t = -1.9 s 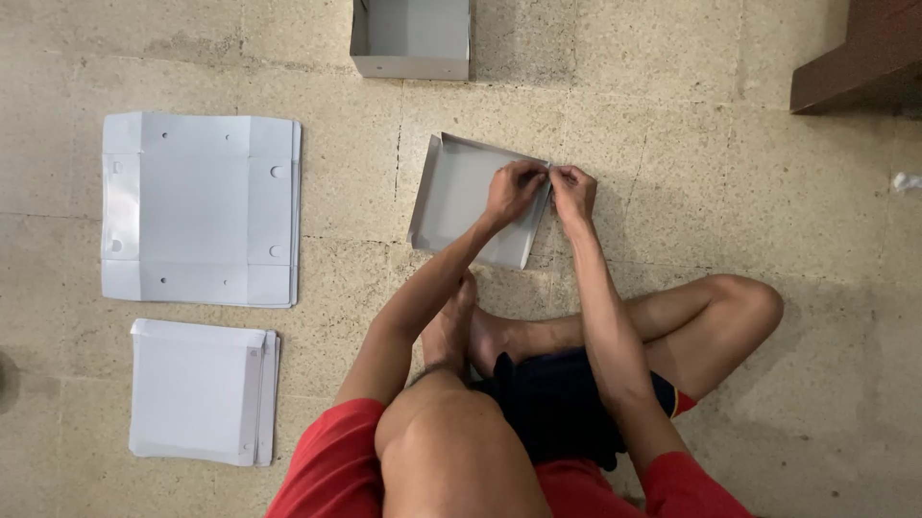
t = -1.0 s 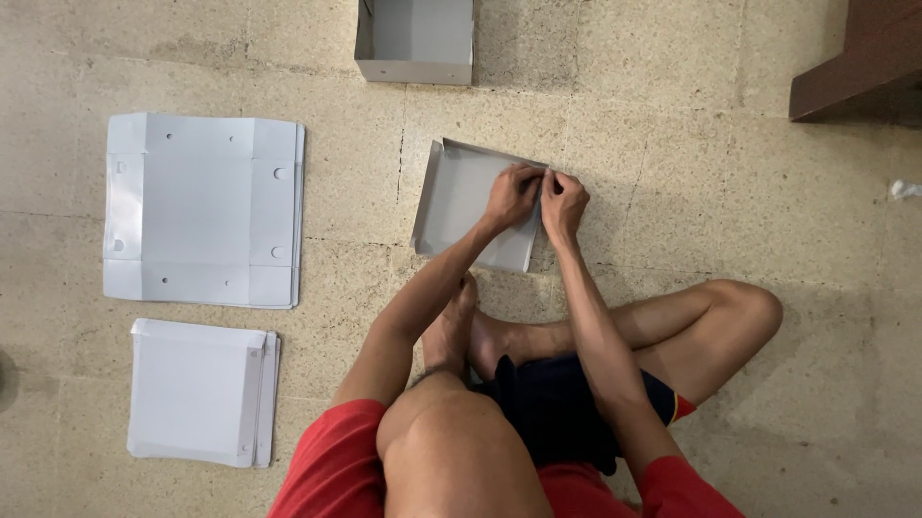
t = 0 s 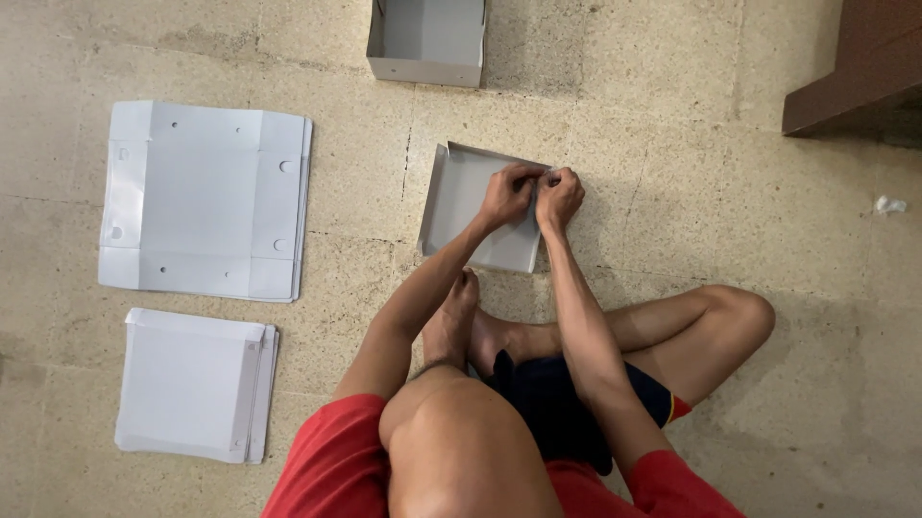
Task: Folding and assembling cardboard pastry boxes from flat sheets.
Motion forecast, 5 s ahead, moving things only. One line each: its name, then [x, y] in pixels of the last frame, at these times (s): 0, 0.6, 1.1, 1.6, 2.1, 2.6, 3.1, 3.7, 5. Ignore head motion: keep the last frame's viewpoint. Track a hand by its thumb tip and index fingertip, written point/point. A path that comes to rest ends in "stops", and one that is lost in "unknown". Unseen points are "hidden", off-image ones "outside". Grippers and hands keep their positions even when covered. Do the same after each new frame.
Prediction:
shallow grey cardboard box lid: [484, 207] [488, 216] [488, 214] [514, 188] [518, 188] [522, 193] [525, 192] [524, 187] [521, 182]
left hand: [533, 180]/[548, 170] [538, 217]/[530, 214] [544, 231]/[535, 217] [548, 244]/[551, 231] [492, 249]/[482, 218] [469, 245]/[471, 245] stops
right hand: [549, 176]/[551, 182] [545, 175]/[553, 174] [545, 184]/[549, 167] [583, 217]/[591, 220] [559, 253]/[567, 232] [562, 254]/[563, 253] [564, 252]/[563, 255] [564, 247]/[564, 244] [562, 241]/[562, 238]

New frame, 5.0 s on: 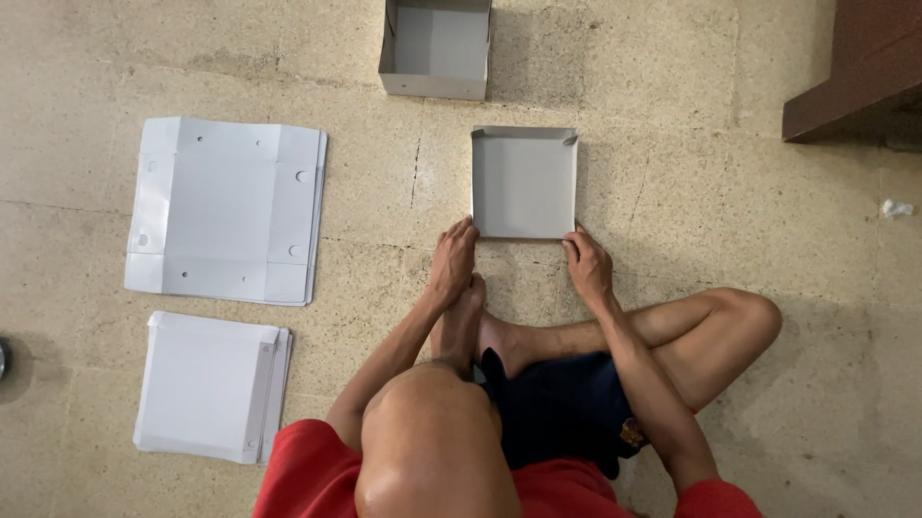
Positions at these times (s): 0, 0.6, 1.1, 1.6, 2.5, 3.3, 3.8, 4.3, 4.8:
shallow grey cardboard box lid: [524, 184] [525, 184] [485, 193] [517, 200] [529, 216] [521, 210] stops
left hand: [472, 241]/[476, 241] [471, 242]/[475, 236] [462, 225]/[427, 206] [469, 236]/[460, 208] [476, 255]/[464, 253] [466, 256]/[454, 267] stops
right hand: [564, 240]/[565, 238] [564, 238]/[565, 237] [552, 247]/[547, 236] [570, 236]/[577, 225] [575, 241]/[579, 250] [564, 258]/[569, 265] [566, 257]/[574, 269] stops

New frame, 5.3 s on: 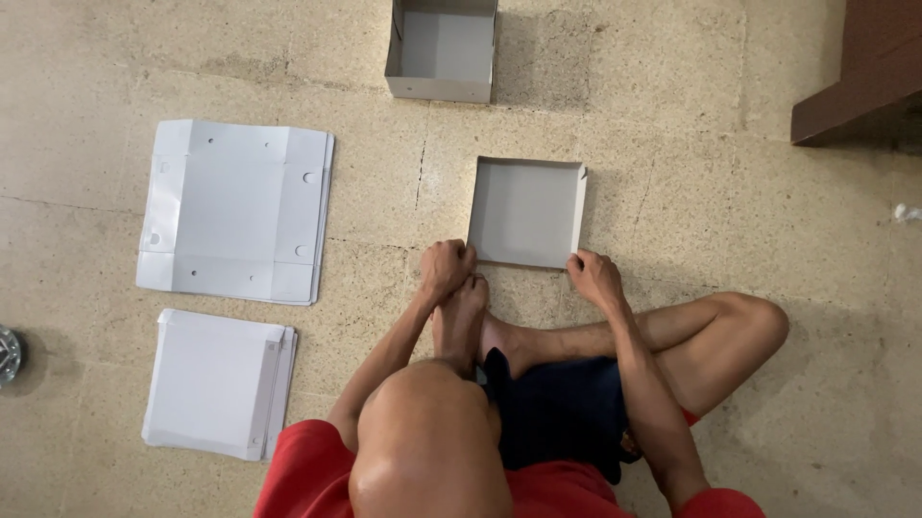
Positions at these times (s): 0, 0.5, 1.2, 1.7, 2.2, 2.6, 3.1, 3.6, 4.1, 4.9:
shallow grey cardboard box lid: [527, 213] [526, 211] [521, 210] [523, 212] [519, 207] [518, 206] [517, 200] [515, 196] stops
left hand: [471, 251]/[461, 265] [449, 344]/[447, 332] [448, 336]/[442, 346] [512, 291]/[505, 283] [556, 274]/[553, 258] [553, 266]/[550, 264] [555, 257]/[550, 256] [555, 254]/[559, 249] [554, 248]/[558, 245] [549, 255]/[555, 252]
right hand: [573, 258]/[581, 278] [571, 257]/[578, 276] [567, 256]/[573, 274] [567, 257]/[574, 277] [562, 254]/[569, 272] [562, 247]/[568, 260] [569, 249]/[565, 259] [565, 247]/[564, 254] [562, 246]/[559, 248] [559, 247]/[555, 252]

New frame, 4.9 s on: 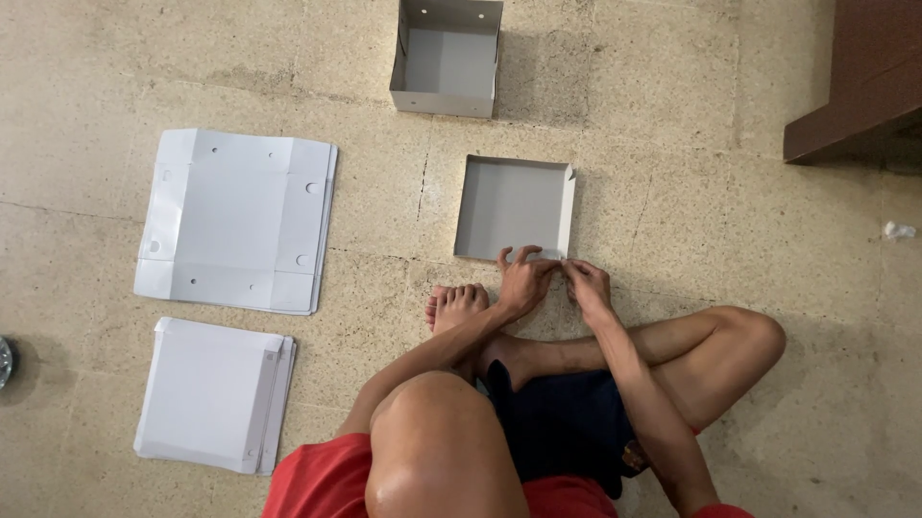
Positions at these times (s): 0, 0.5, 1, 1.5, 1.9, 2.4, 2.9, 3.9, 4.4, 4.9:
shallow grey cardboard box lid: [514, 210] [514, 211] [514, 211] [510, 216] [523, 218] [523, 227] stops
left hand: [552, 269]/[558, 266] [551, 271]/[559, 265] [552, 269]/[557, 266] [551, 272]/[549, 269] [499, 239]/[499, 221] [474, 268]/[459, 272] [472, 267]/[459, 272] [472, 269]/[456, 273] [475, 268]/[456, 268] [471, 268]/[457, 276]
right hand: [563, 261]/[559, 265] [564, 264]/[560, 270] [562, 266]/[556, 268] [556, 269]/[557, 275] [567, 269]/[571, 287] [565, 273]/[579, 292] stops

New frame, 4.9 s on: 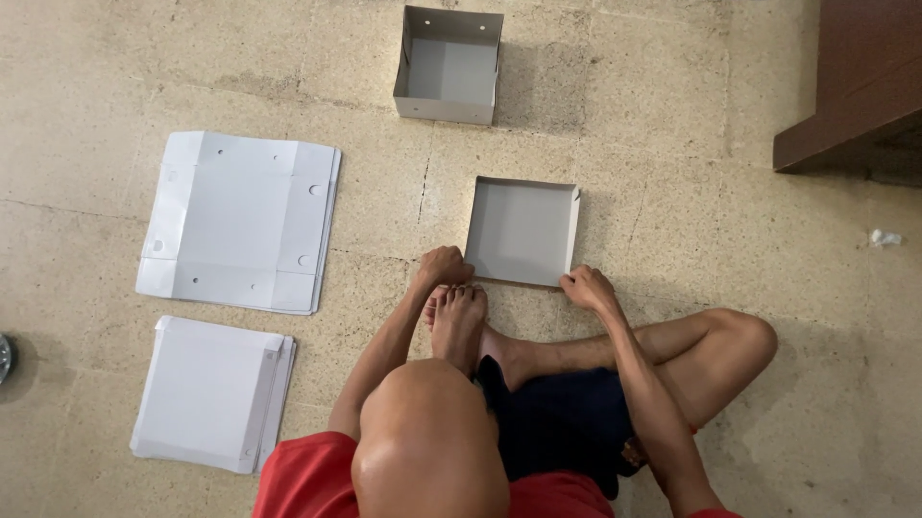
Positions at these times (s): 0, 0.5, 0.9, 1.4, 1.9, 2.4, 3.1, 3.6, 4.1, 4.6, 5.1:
shallow grey cardboard box lid: [521, 232] [521, 233] [522, 228] [524, 228] [525, 230] [527, 233] [528, 226] [505, 233] stops
left hand: [471, 272]/[458, 279] [471, 270]/[458, 283] [465, 262]/[460, 284] [472, 262]/[463, 283] [473, 262]/[461, 281] [475, 251]/[458, 276] [531, 240]/[533, 222] [510, 248]/[510, 229] [510, 253]/[508, 233] [519, 240]/[519, 225] [550, 202]/[555, 197]
right hand: [564, 281]/[577, 295] [564, 277]/[576, 297] [564, 276]/[576, 295] [566, 276]/[572, 294] [567, 275]/[573, 293] [641, 284]/[642, 291] [585, 378]/[617, 373] [595, 292]/[602, 310] [546, 211]/[566, 183] [543, 206]/[548, 186] [556, 206]/[555, 184]

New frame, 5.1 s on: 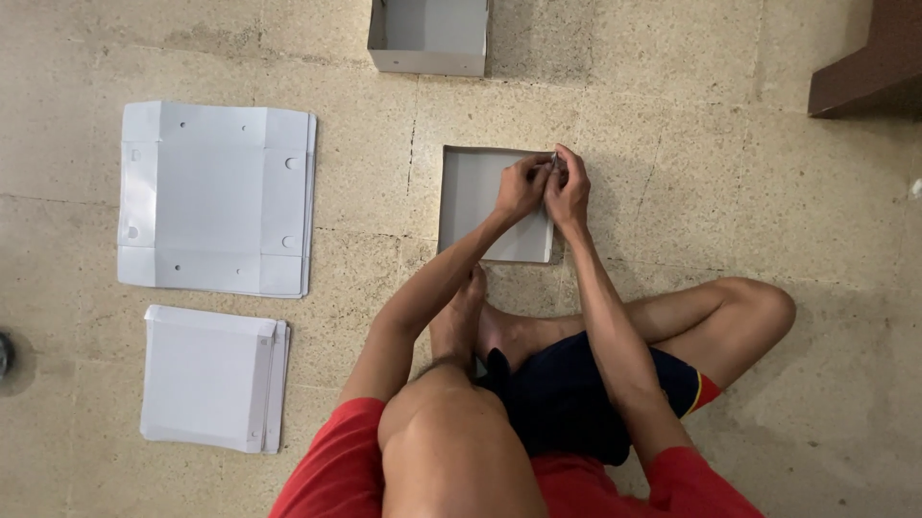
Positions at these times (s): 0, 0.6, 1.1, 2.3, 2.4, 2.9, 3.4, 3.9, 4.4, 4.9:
left hand: [550, 166]/[556, 159] [553, 163]/[554, 157] [548, 161]/[553, 154] [545, 174]/[553, 161] [543, 175]/[553, 162] [448, 163]/[424, 152] [444, 160]/[443, 163] [442, 157]/[442, 152] [440, 161]/[457, 149] [442, 161]/[456, 158]
right hand: [557, 170]/[555, 145] [555, 173]/[555, 151] [560, 156]/[556, 158] [554, 158]/[553, 167] [554, 158]/[553, 165] [553, 158]/[556, 164] [554, 162]/[556, 167] [553, 155]/[560, 155] [552, 160]/[538, 154] [552, 165]/[542, 159]

